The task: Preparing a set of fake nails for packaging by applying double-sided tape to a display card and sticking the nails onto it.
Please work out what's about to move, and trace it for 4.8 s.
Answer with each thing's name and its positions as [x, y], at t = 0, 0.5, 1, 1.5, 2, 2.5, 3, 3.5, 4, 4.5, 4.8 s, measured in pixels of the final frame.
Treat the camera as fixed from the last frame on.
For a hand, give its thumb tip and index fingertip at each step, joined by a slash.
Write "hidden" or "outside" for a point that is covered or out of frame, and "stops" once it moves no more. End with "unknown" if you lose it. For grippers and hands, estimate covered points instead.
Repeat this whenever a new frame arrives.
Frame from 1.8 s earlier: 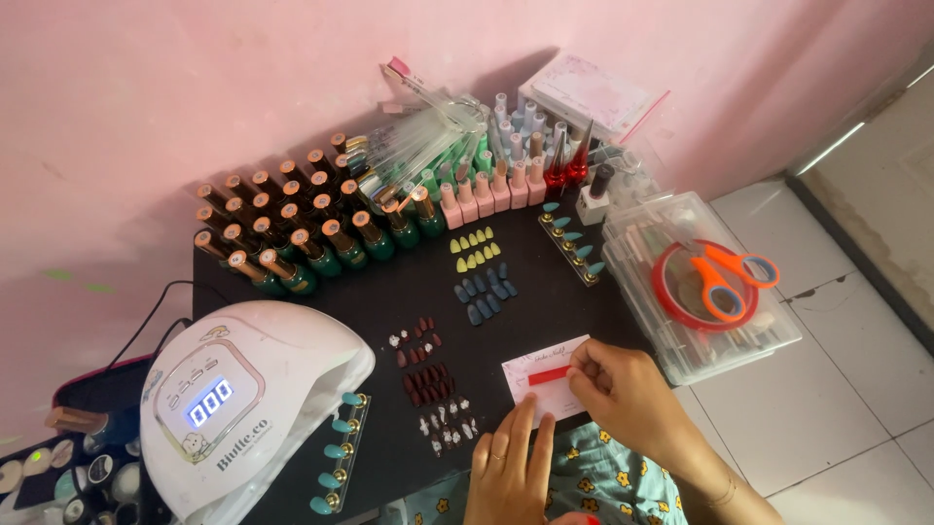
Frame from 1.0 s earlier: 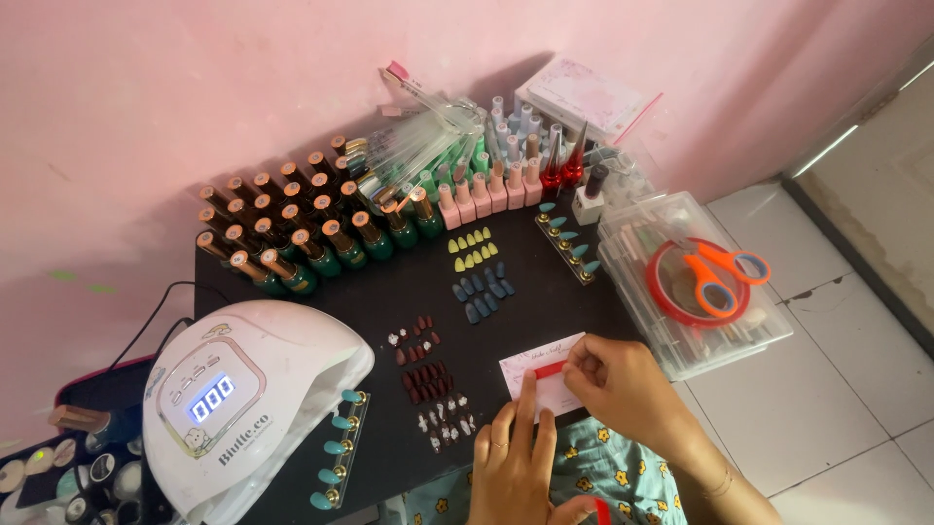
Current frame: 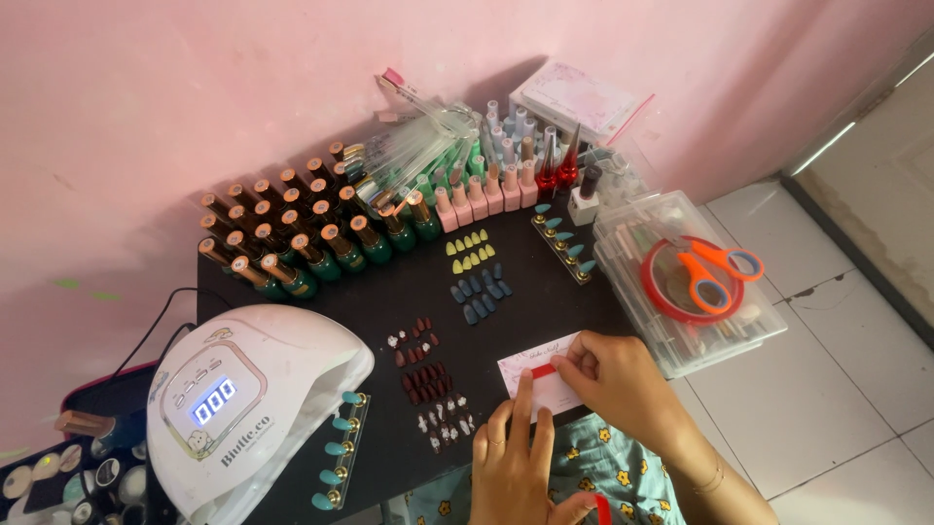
pale pink display card: [549, 375] [549, 377] [548, 379] [548, 382] [554, 390] [562, 388] stops
red tape strip: [603, 509] [603, 514] [603, 522] [598, 517] [578, 493] [593, 524] outside [589, 512] [576, 420] [576, 400] [575, 394]
left hand: [599, 491]/[546, 414] [599, 492]/[547, 414] [599, 499]/[549, 415] [593, 495]/[551, 417] [574, 488]/[548, 405] [571, 504]/[530, 414] [598, 510]/[534, 421] [597, 493]/[529, 418] [556, 444]/[552, 418] [550, 409]/[548, 421] [555, 398]/[546, 412]
right hand: [555, 360]/[575, 380] [553, 362]/[577, 383] [553, 364]/[596, 371] [572, 356]/[593, 372] [575, 378]/[577, 380] [576, 465]/[566, 483] [594, 509]/[597, 512] [602, 490]/[609, 497] [602, 413]/[606, 430] [602, 385]/[594, 403] [595, 385]/[594, 401]

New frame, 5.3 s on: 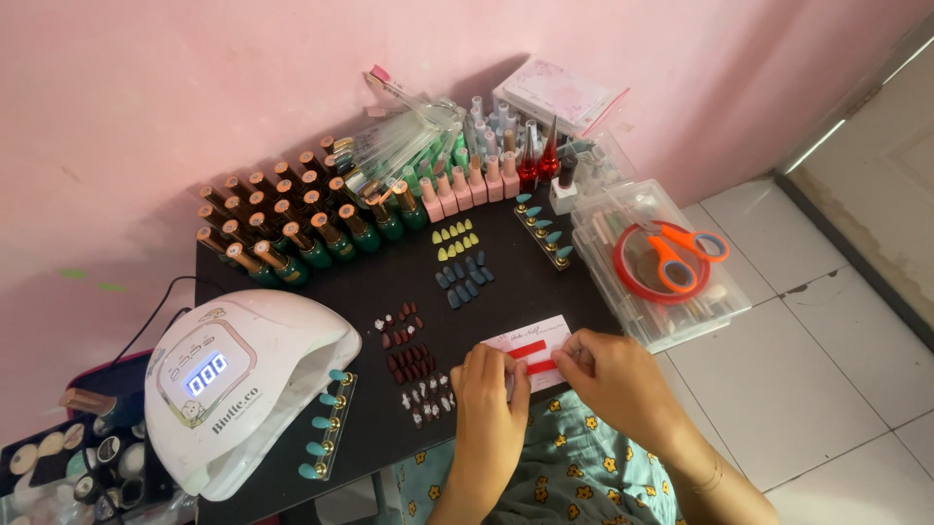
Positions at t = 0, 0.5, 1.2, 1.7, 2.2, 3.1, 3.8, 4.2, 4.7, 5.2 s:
pale pink display card: [533, 356] [533, 357] [533, 357] [530, 355] [534, 356] [533, 356] [534, 361] [569, 422] [546, 440] [545, 440]
red tape strip: [525, 350] [525, 350] [525, 350] [525, 350] [525, 350] [525, 350] [527, 355] [560, 411] [537, 438] [541, 439]
red tape strip: [541, 366] [540, 367] [540, 367] [539, 367] [532, 371] [536, 368] [539, 372] [581, 429] [554, 451] [553, 449]
left hand: [523, 367]/[516, 379] [524, 367]/[517, 380] [524, 369]/[519, 381] [520, 367]/[509, 381] [512, 376]/[513, 372] [518, 410]/[523, 376] [523, 412]/[520, 383] [514, 465]/[501, 423] [525, 448]/[501, 396] [531, 447]/[521, 442]
right hand: [557, 355]/[574, 377] [556, 355]/[575, 377] [554, 356]/[574, 373] [556, 354]/[577, 367] [560, 385]/[542, 360] [561, 393]/[558, 359] [559, 404]/[566, 364] [610, 432]/[613, 417] [701, 334]/[689, 337] [670, 269]/[675, 235]

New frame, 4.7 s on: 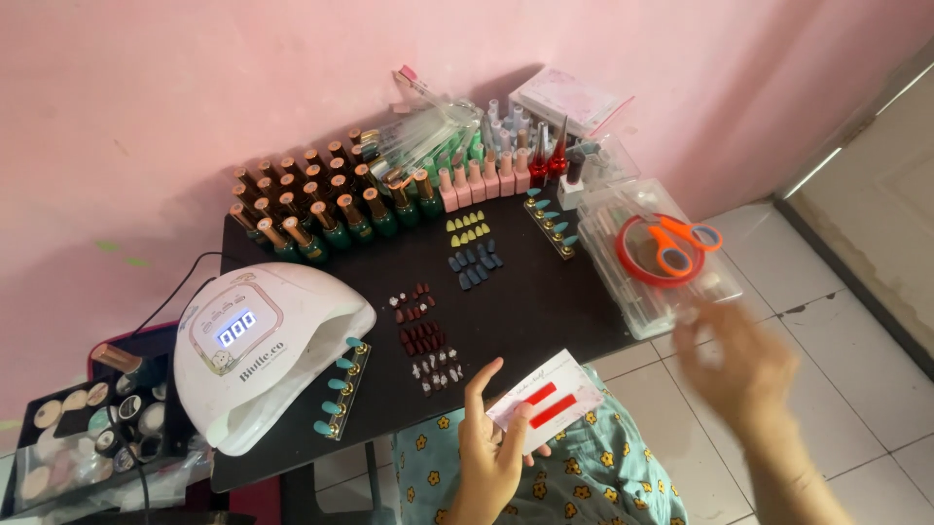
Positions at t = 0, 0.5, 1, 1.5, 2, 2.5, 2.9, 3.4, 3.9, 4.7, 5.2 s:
pale pink display card: [546, 401] [545, 403] [532, 390] [533, 386] [533, 390] stops
red tape strip: [553, 411] [552, 411] [543, 400] [542, 395] [545, 402] stops
orange-handled scissors: [670, 235] [668, 233] [681, 232] [572, 412] [571, 414] [567, 417] stops
left hand: [527, 406]/[506, 361] [531, 407]/[522, 405] [520, 403]/[511, 398] [506, 396]/[519, 379] [517, 414]/[520, 395] [517, 416]/[516, 399] [517, 417]/[518, 400] [514, 421]/[517, 403] [508, 419]/[514, 398] [510, 421]/[516, 400] [512, 419]/[518, 409]
right hand: [693, 310]/[682, 312] [666, 249]/[672, 221] [676, 253]/[676, 224] [583, 434]/[562, 417] [587, 431]/[559, 416] [579, 434]/[555, 419] [574, 437]/[553, 422] [572, 444]/[552, 425] stops

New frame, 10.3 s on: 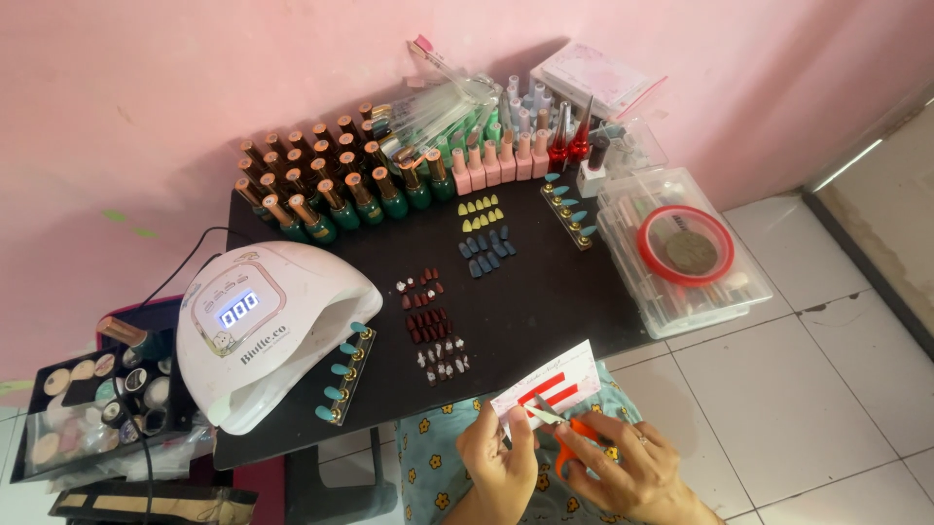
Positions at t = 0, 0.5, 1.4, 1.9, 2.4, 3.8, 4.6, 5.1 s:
left hand: [521, 414]/[524, 409] [520, 410]/[517, 389] [519, 419]/[519, 402] [523, 422]/[526, 412] [525, 425]/[523, 415] [517, 414]/[526, 429] [522, 416]/[526, 413] [521, 414]/[522, 423]
right hand: [576, 446]/[565, 430] [565, 448]/[560, 433] [564, 455]/[558, 437] [575, 453]/[563, 438] [581, 468]/[565, 444] [577, 451]/[564, 436] stops

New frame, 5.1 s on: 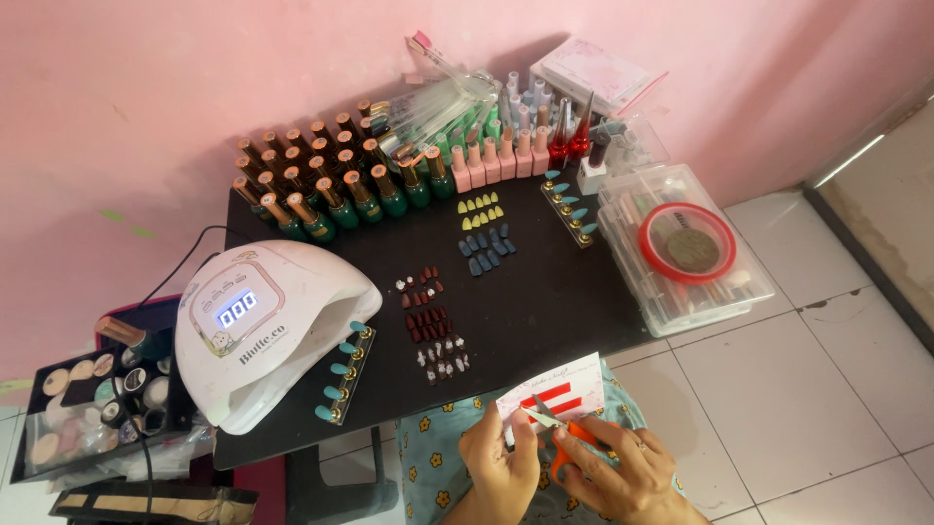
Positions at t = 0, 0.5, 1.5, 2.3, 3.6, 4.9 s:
pale pink display card: [552, 395] [528, 387] [539, 388] [538, 395] [546, 391] [526, 387]
red tape strip: [546, 395] [523, 384] [540, 389] [544, 397] [546, 400] [708, 349]
red tape strip: [559, 408] [532, 400] [549, 406] [546, 423] hidden [536, 396]
orange-handled scissors: [563, 429] [624, 362] [591, 328] stops
left hand: [521, 414]/[522, 423] [503, 404]/[511, 406] [524, 418]/[516, 441] [542, 441]/[543, 423] [528, 431]/[534, 406] [486, 412]/[515, 390]
right hand: [574, 450]/[563, 435] [618, 393]/[623, 366] [531, 419]/[539, 409] [557, 425]/[550, 430] [546, 418]/[544, 420] [715, 362]/[701, 363]

